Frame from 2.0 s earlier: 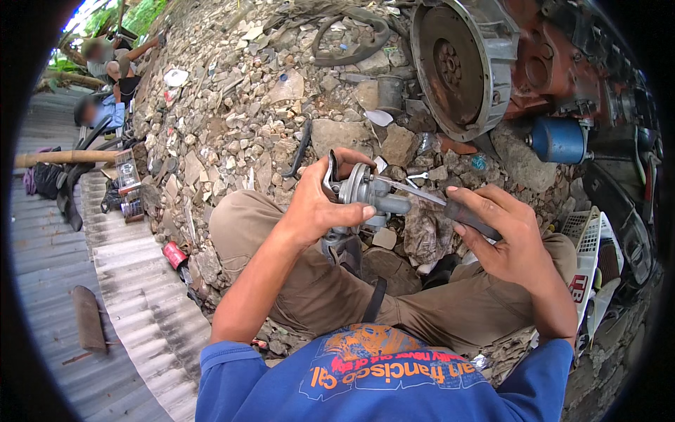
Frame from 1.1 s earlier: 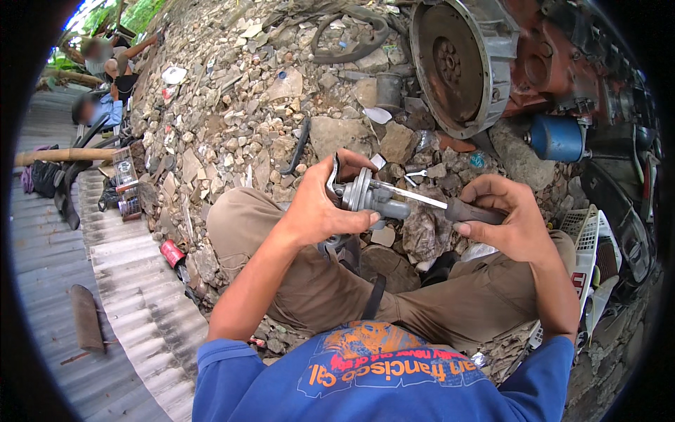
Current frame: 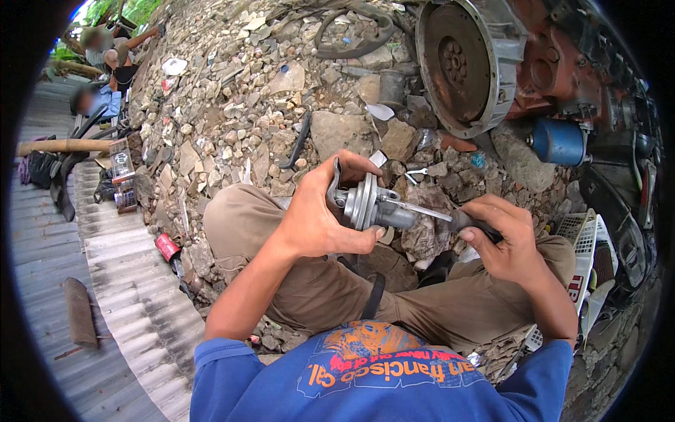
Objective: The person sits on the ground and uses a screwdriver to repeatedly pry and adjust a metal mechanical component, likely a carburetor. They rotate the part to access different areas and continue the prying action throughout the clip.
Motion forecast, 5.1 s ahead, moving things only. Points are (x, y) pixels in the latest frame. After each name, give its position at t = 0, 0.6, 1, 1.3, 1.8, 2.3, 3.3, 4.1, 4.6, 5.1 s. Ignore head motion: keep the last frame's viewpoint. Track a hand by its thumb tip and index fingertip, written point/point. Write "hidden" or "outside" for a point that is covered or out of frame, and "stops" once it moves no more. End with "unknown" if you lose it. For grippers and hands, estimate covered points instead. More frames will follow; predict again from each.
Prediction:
dark-handled screwdriver: (458, 220) (456, 238) (458, 228) (459, 224) (455, 227) (451, 244) (461, 206) (460, 204) (458, 208) (459, 212)
left hand: (374, 234)/(372, 172) (378, 242)/(377, 180) (379, 233)/(378, 177) (381, 230)/(378, 176) (380, 230)/(378, 181) (377, 228)/(377, 173) (376, 205)/(379, 167) (376, 208)/(376, 170) (379, 217)/(375, 167) (387, 217)/(379, 168)
right hand: (460, 233)/(468, 211) (448, 259)/(455, 231) (458, 249)/(462, 219) (457, 239)/(465, 198) (455, 239)/(452, 218) (457, 227)/(437, 253) (475, 224)/(465, 192) (477, 220)/(465, 192) (463, 218)/(466, 192) (458, 229)/(464, 200)

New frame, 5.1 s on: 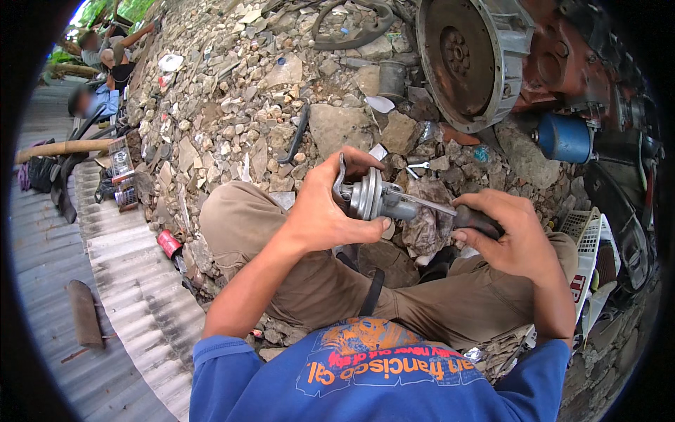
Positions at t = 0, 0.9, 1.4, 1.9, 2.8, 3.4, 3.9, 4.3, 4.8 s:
grey metal carburetor-like component: (373, 199) (401, 216) (399, 217) (393, 222) (390, 205) (389, 212) (389, 214) (387, 215) (386, 246)
dark-handled screwdriver: (460, 216) (455, 228) (450, 227) (439, 220) (523, 157) (521, 207) (522, 214) (517, 219) (539, 193)
left hand: (383, 221)/(376, 168) (409, 244)/(409, 186) (410, 249)/(405, 186) (415, 257)/(409, 191) (312, 215)/(394, 136) (340, 234)/(384, 132) (340, 236)/(391, 138) (331, 237)/(388, 145) (318, 263)/(409, 165)
right hand: (457, 233)/(465, 203) (424, 222)/(431, 204) (422, 226)/(426, 205) (411, 222)/(426, 207) (497, 188)/(493, 150) (452, 229)/(492, 194) (451, 235)/(493, 203) (446, 238)/(490, 204) (537, 211)/(517, 168)

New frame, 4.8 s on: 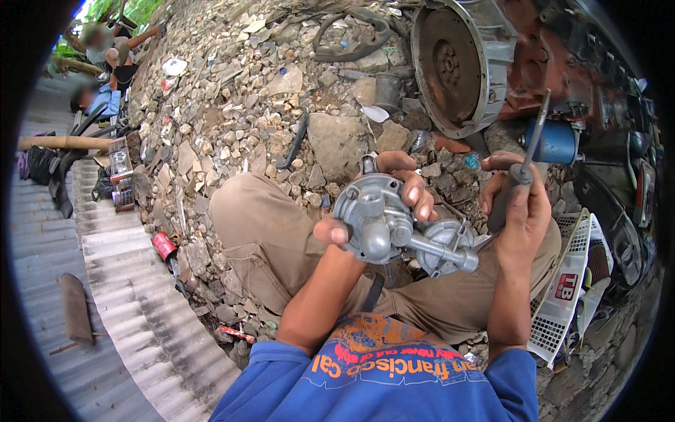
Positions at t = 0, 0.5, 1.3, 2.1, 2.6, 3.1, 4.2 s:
grey metal carburetor-like component: (384, 224) (387, 226) (381, 224) (382, 226) (388, 200) (409, 203) (413, 207)
dark-handled screwdriver: (520, 175) (503, 205) (481, 217) (483, 220) (485, 190) (506, 217) (504, 221)
left hand: (321, 241)/(403, 152) (316, 245)/(402, 150) (316, 246)/(394, 152) (306, 245)/(391, 169) (335, 205)/(400, 153) (398, 215)/(418, 161) (414, 221)/(423, 169)
right hand: (518, 188)/(500, 157) (495, 268)/(479, 174) (423, 266)/(455, 200) (428, 273)/(454, 205) (445, 230)/(474, 170) (514, 246)/(513, 193) (524, 254)/(514, 201)

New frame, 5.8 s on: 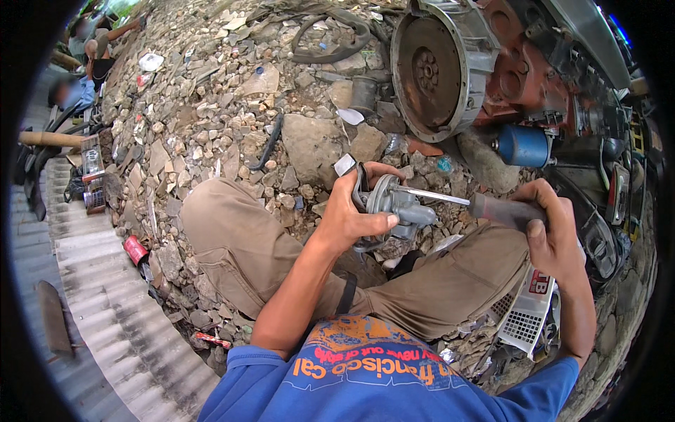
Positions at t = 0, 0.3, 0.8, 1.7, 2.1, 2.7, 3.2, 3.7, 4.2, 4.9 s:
grey metal carburetor-like component: (390, 207) (392, 204) (380, 196) (384, 204) (397, 210) (389, 184) (399, 197) (420, 192) (439, 176) (411, 160)
dark-handled screwdriver: (479, 206) (478, 203) (463, 195) (465, 202) (465, 198) (438, 197) (443, 216) (465, 209) (481, 203) (465, 177)
left hand: (393, 221)/(395, 175) (397, 221)/(395, 177) (382, 206)/(381, 166) (388, 211)/(385, 177) (403, 222)/(396, 185) (388, 189)/(384, 152) (402, 204)/(398, 169) (424, 240)/(406, 153) (447, 218)/(439, 139) (396, 189)/(417, 123)
right hand: (513, 229)/(523, 192) (524, 211)/(530, 188) (496, 214)/(507, 184) (502, 220)/(517, 193) (503, 199)/(509, 188) (401, 211)/(414, 159) (406, 225)/(424, 178) (427, 221)/(444, 171) (442, 211)/(462, 161) (444, 170)/(445, 163)

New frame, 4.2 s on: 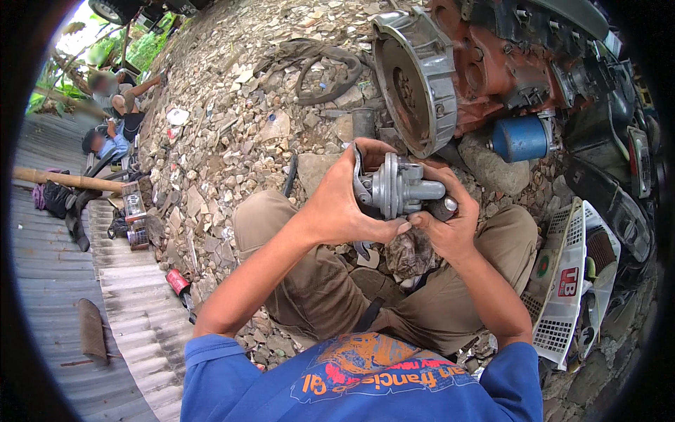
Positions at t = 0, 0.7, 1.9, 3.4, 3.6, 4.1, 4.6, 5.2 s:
grey metal carburetor-like component: (392, 188) (370, 178) (349, 188) (274, 204) (278, 204) (303, 222) (319, 225) (318, 221)
dark-handled screwdriver: (445, 206) (440, 184) (408, 196) (369, 213) (366, 214) (407, 225) (416, 222) (411, 241)
left hand: (402, 225)/(389, 153) (363, 206)/(368, 144) (343, 209)/(339, 157) (260, 243)/(291, 157) (265, 243)/(291, 157) (296, 255)/(315, 188) (311, 256)/(326, 195) (311, 251)/(322, 188)
right hand: (403, 220)/(419, 168) (415, 182)/(419, 174) (418, 160)/(425, 164) (397, 238)/(381, 201) (394, 237)/(377, 201) (422, 249)/(416, 212) (430, 239)/(430, 213) (407, 258)/(417, 241)

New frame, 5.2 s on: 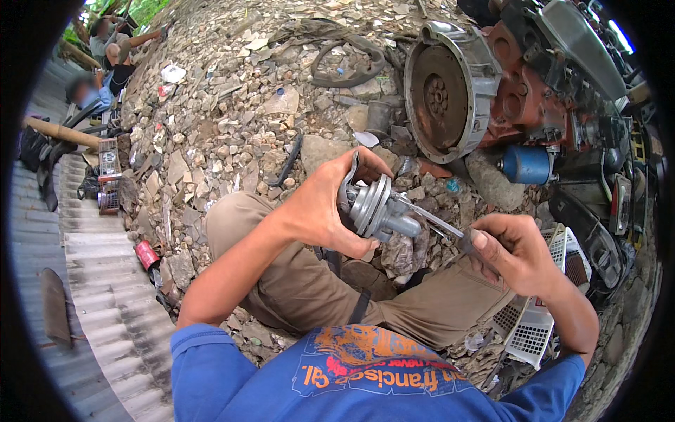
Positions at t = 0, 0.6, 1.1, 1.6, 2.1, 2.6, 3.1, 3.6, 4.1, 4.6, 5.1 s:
grey metal carburetor-like component: (377, 210) (383, 219) (380, 216) (384, 182) (390, 207) (390, 200) (383, 204) (397, 225) stops
dark-handled screwdriver: (469, 241) (472, 243) (461, 249) (447, 196) (448, 223) (446, 211) (431, 207) (449, 233) (455, 230) (447, 239) (449, 234)
left hand: (368, 241)/(382, 177) (378, 252)/(388, 189) (374, 250)/(387, 188) (382, 209)/(390, 151) (398, 259)/(392, 169) (394, 232)/(386, 166) (384, 236)/(384, 172) (397, 260)/(405, 194) (398, 263)/(409, 194) (394, 264)/(407, 195) (397, 259)/(406, 193)
right hand: (468, 255)/(470, 241) (464, 260)/(471, 238) (464, 232)/(449, 262) (401, 213)/(427, 178) (406, 230)/(426, 205) (410, 219)/(425, 194) (406, 207)/(416, 186) (412, 229)/(427, 214) (413, 231)/(427, 214) (411, 232)/(426, 217) (415, 227)/(428, 211)

